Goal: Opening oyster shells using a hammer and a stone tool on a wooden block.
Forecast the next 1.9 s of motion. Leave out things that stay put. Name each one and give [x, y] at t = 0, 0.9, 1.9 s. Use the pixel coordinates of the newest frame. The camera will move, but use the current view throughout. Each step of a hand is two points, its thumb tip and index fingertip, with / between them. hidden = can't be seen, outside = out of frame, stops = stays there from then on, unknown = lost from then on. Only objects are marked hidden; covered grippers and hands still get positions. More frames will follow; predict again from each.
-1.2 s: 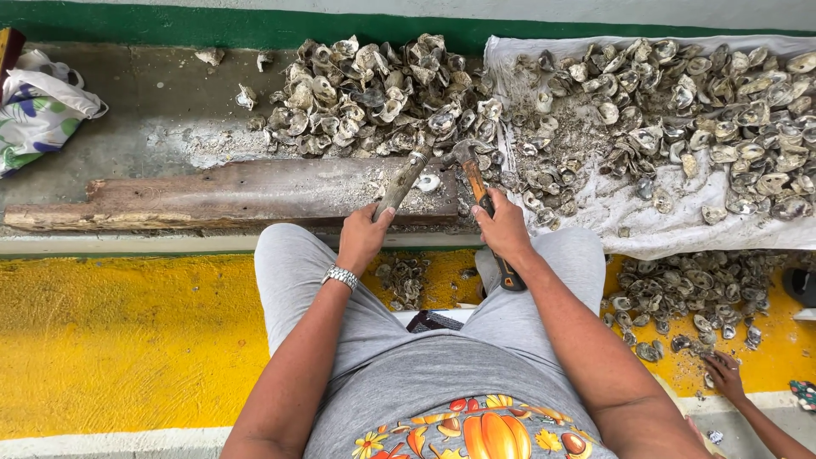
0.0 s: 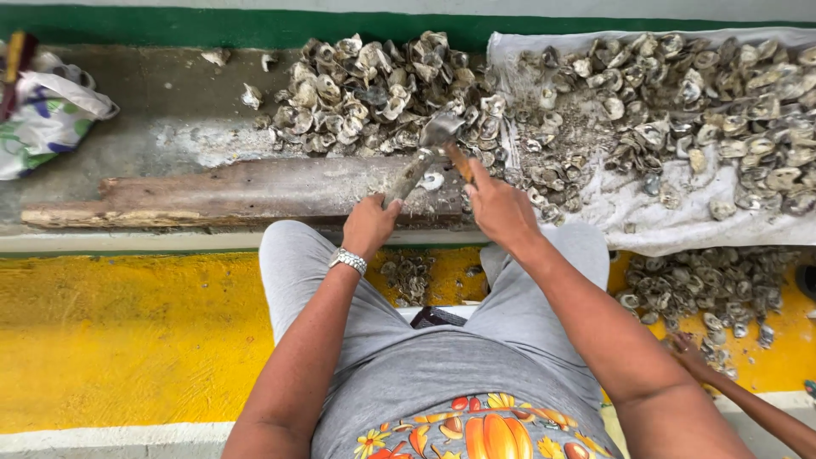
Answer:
hammer with orange and black handle: [469, 176] [494, 184] [490, 194]
long grey stone tool: [407, 180] [393, 184] [355, 203]
small white oyster shell: [432, 181] [432, 181] [454, 183]
left hand: [397, 200]/[383, 206] [392, 212]/[383, 219] [363, 228]/[365, 239]
right hand: [463, 188]/[471, 158] [482, 179]/[494, 175] [457, 180]/[459, 187]

